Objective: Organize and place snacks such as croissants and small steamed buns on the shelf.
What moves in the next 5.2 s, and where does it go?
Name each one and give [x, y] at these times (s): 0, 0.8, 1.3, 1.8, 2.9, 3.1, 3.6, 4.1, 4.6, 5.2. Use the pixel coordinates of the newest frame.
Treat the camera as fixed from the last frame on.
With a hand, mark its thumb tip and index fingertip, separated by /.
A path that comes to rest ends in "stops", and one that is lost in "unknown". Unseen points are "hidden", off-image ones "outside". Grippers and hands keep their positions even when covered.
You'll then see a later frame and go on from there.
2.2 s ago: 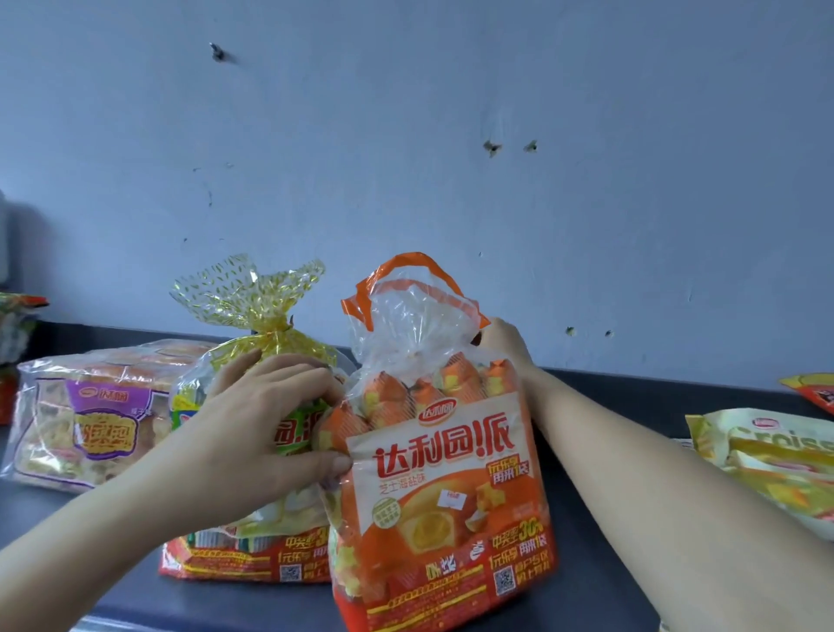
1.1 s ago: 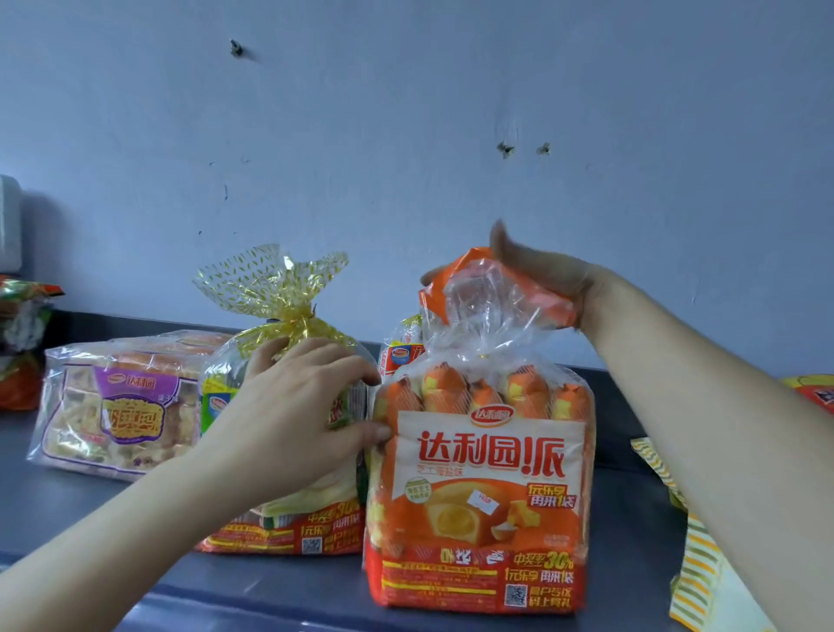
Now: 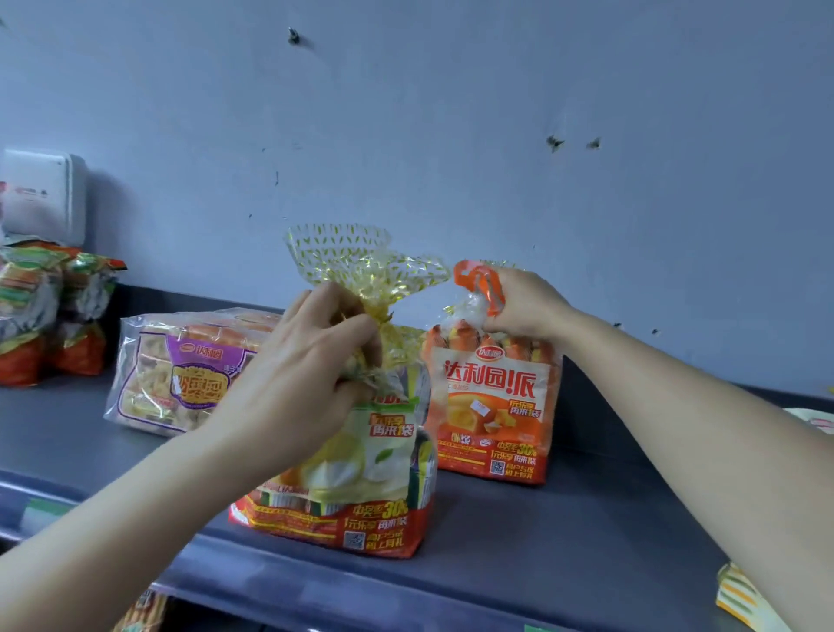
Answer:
orange Daliyuan pie bag: [490, 391] [545, 358] [520, 318] [520, 318] [492, 369] [489, 365] [615, 390] stops
green pie bag with gold bow: [345, 437] [479, 425] [501, 425] [526, 431] [565, 438] [565, 442] [558, 435] [568, 436] stops
white and red pie bag with gold top: hidden hidden hidden [436, 382] [470, 396] [642, 375] stops
cream and yellow croissant bag: [745, 597] [745, 597] [745, 597] [745, 597] [745, 597] [745, 597] [745, 597] [745, 597] outside outside
left hand: [355, 391]/[370, 364] [456, 445]/[427, 321] [483, 427]/[478, 373] [486, 309]/[463, 293] [509, 321]/[507, 330] [510, 388]/[503, 331] [511, 433]/[508, 334] [643, 366]/[611, 252] outside outside
right hand: [468, 324]/[473, 280] [526, 307]/[560, 285] [562, 368]/[539, 352] [534, 391]/[524, 335] [582, 410]/[573, 340] [631, 443]/[589, 343] [598, 429]/[601, 337] [828, 480]/[787, 405] outside outside

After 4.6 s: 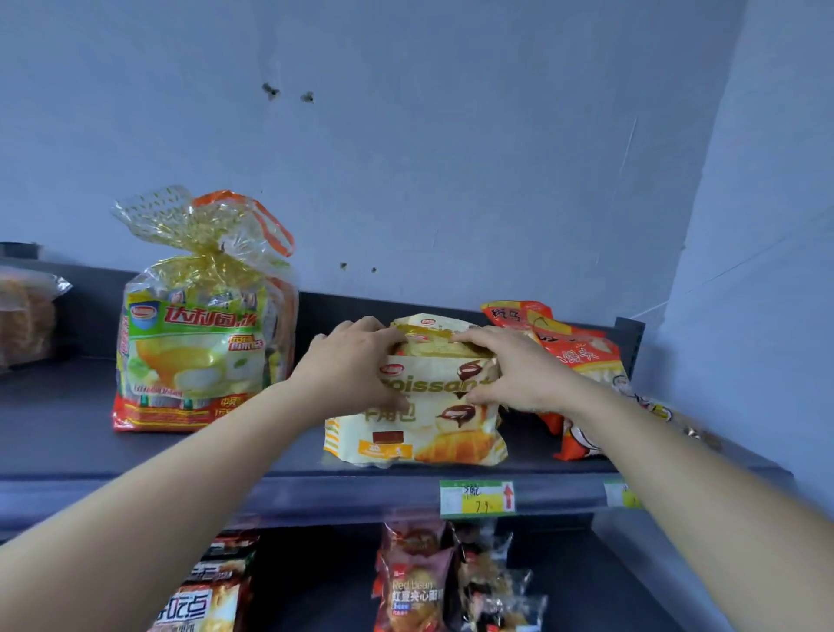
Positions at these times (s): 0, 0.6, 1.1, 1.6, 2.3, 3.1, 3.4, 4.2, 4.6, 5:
cream and yellow croissant bag: [417, 409] [430, 406] [433, 406] stops
cream and yellow croissant bag: [430, 348] [446, 350] [449, 354] [446, 358] [438, 370] [447, 367] stops
cream and yellow croissant bag: [433, 326] [432, 325] [443, 326] [472, 322] [443, 333] [426, 328] [418, 319] [414, 320] [410, 321] [403, 319]
left hand: [413, 400]/[408, 328] [429, 397]/[425, 344] [476, 360]/[447, 304] [478, 361]/[451, 330] [475, 361]/[453, 328] [468, 375]/[447, 326] [456, 399]/[448, 326] stops
right hand: [462, 395]/[447, 332] [454, 325]/[457, 315] [437, 329]/[432, 326] [439, 318]/[434, 319] [442, 353]/[446, 358] [443, 332]/[444, 334] [433, 314]/[438, 316] [436, 327]/[432, 318] [429, 325]/[429, 324] [425, 323]/[428, 321]

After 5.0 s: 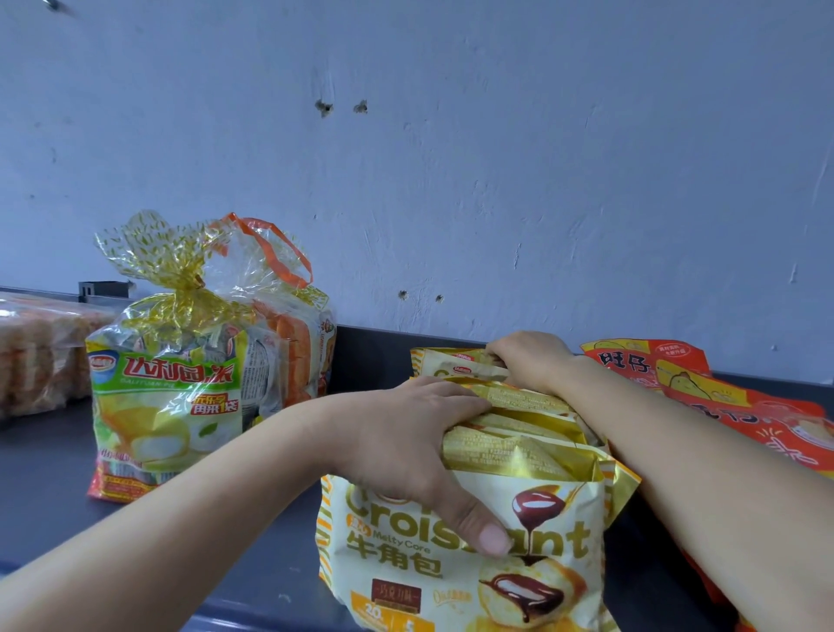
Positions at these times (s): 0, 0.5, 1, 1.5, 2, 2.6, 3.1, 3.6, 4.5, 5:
cream and yellow croissant bag: [464, 547] [466, 547] [466, 544] [506, 484] [504, 497] [491, 489] [507, 504] stops
cream and yellow croissant bag: [528, 430] [527, 413] [517, 411] [534, 388] [502, 386] [492, 386] [458, 386] stops
cream and yellow croissant bag: [460, 365] [457, 361] [457, 361] [467, 359] [479, 360] stops
red mini bun bag with cow mascot: [775, 437] [775, 437] [775, 437] [775, 437] [775, 437] [775, 437] [828, 559] outside outside outside
red and gold mini bun bag: [641, 362] [641, 362] [641, 362] [641, 362] [641, 362] [641, 362] [641, 362] [705, 388] [701, 393] outside
left hand: [495, 536]/[506, 391] [511, 517]/[497, 383] [458, 533]/[498, 409] [519, 481]/[513, 384] [477, 485]/[456, 368] [462, 470]/[437, 363] [684, 469]/[663, 368] [798, 464]/[672, 384] [791, 486]/[749, 468] [744, 450]/[703, 427]
right hand: [495, 370]/[498, 368] [496, 398]/[490, 387] [489, 379]/[495, 368] [500, 332]/[507, 365] [583, 417]/[524, 385] [544, 478]/[523, 381] [732, 395]/[771, 365] [802, 449]/[807, 433] outside outside

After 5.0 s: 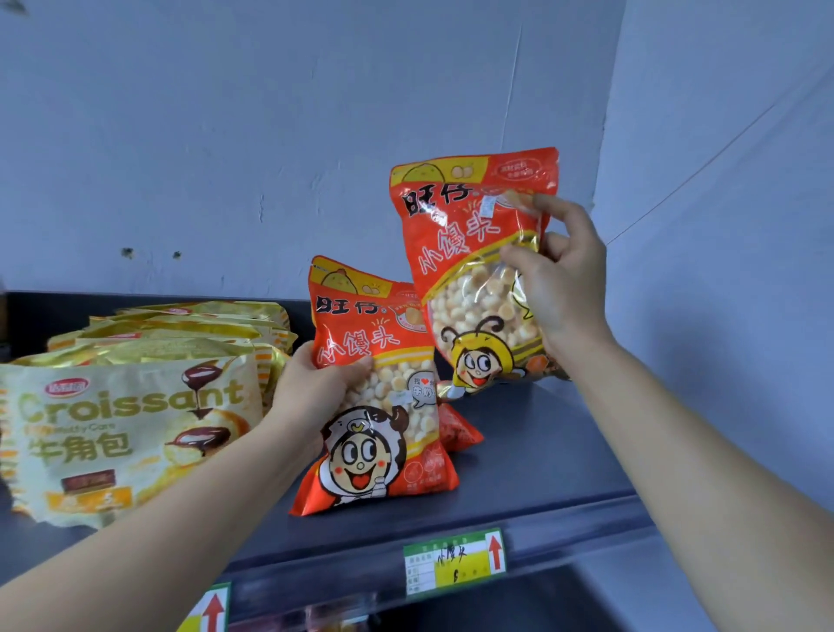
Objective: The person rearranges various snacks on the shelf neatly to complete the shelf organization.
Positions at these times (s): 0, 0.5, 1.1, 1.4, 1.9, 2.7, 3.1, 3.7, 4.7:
red mini bun bag with cow mascot: [375, 397] [337, 418] [301, 513] [311, 503] [421, 241] [400, 230] [398, 252] [399, 259] [467, 291]
red mini bun bag with bee mascot: [482, 271] [421, 360] [361, 391] [367, 385] [403, 402] [393, 400] [387, 397] [383, 401] [399, 368]
red and gold mini bun bag: [450, 417] [450, 417] [450, 417] [434, 366] [485, 343] [478, 325] [452, 278] [446, 293] [470, 275]
left hand: [377, 355]/[355, 342] [329, 354]/[345, 323] [347, 347]/[336, 355] [355, 343]/[343, 345] [385, 355]/[325, 295] [379, 349]/[369, 332] [366, 349]/[359, 336] [364, 351]/[356, 339] [384, 329]/[365, 302]
right hand: [503, 257]/[519, 204] [453, 314]/[470, 279] [417, 340]/[438, 350] [389, 356]/[396, 365] [456, 376]/[436, 352] [419, 374]/[433, 379] [437, 333]/[434, 320] [430, 361]/[425, 347] [436, 334]/[438, 322]

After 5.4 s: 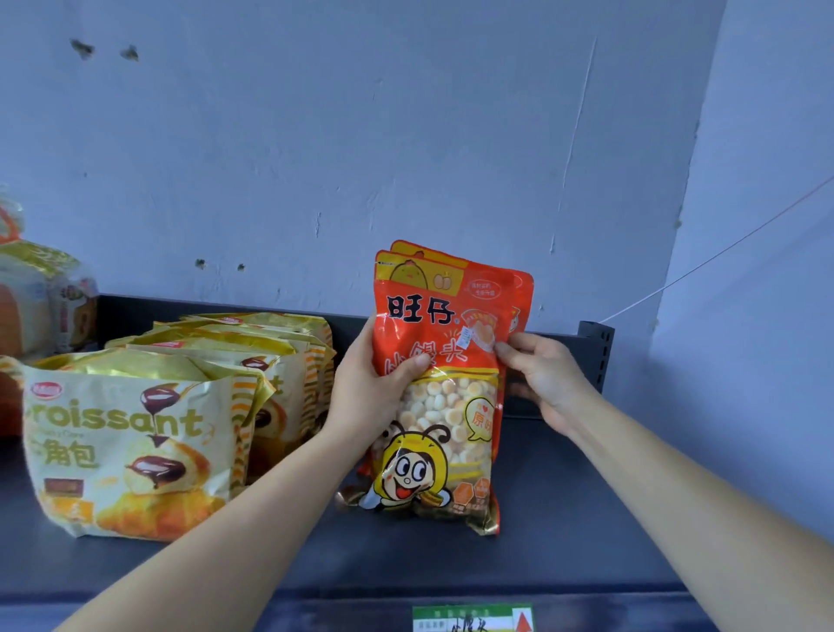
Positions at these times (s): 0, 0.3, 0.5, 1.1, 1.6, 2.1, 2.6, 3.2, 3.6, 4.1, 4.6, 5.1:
red mini bun bag with cow mascot: [437, 254] [487, 286] [484, 288] [514, 304] [442, 272] [515, 294] [524, 313] [423, 253] [428, 254] [394, 435] [396, 438] [391, 443]
red mini bun bag with bee mascot: [437, 391] [448, 412] [449, 421] [447, 394] [445, 394] [444, 393] [447, 377] [451, 376] [460, 379] [464, 377] [459, 377] [459, 390]
red and gold mini bun bag: [410, 248] [448, 271] [445, 271] [424, 260] [423, 260] [419, 259] [418, 249] [405, 314] [396, 361] [384, 423] [385, 414] [385, 406]
left hand: [434, 351]/[410, 321] [439, 374]/[400, 339] [433, 455]/[423, 376] [412, 377]/[397, 340] [392, 336]/[404, 350] [433, 474]/[413, 358] [426, 469]/[411, 359] [428, 461]/[423, 370] [454, 458]/[428, 360] [434, 384]/[397, 278] [421, 226]/[420, 269] [419, 199]/[424, 238]
right hand: [492, 340]/[484, 339] [507, 343]/[510, 355] [500, 350]/[496, 365] [509, 347]/[482, 344] [465, 442]/[455, 365] [466, 427]/[466, 353] [486, 388]/[475, 338] [487, 363]/[456, 354] [495, 354]/[464, 352] [490, 320]/[489, 306] [531, 248]/[476, 285] [490, 249]/[489, 267]

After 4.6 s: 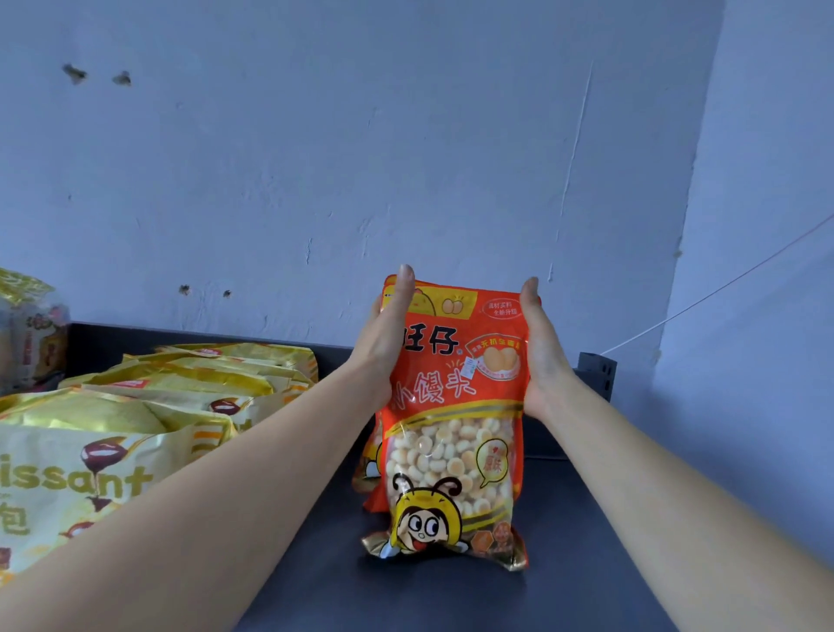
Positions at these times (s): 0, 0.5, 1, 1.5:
left hand: [409, 258]/[412, 300] [409, 229]/[416, 269] [424, 298]/[406, 285] [425, 358]/[391, 329]
right hand: [528, 281]/[470, 318] [485, 281]/[484, 299] [480, 289]/[492, 305] [491, 295]/[501, 317]

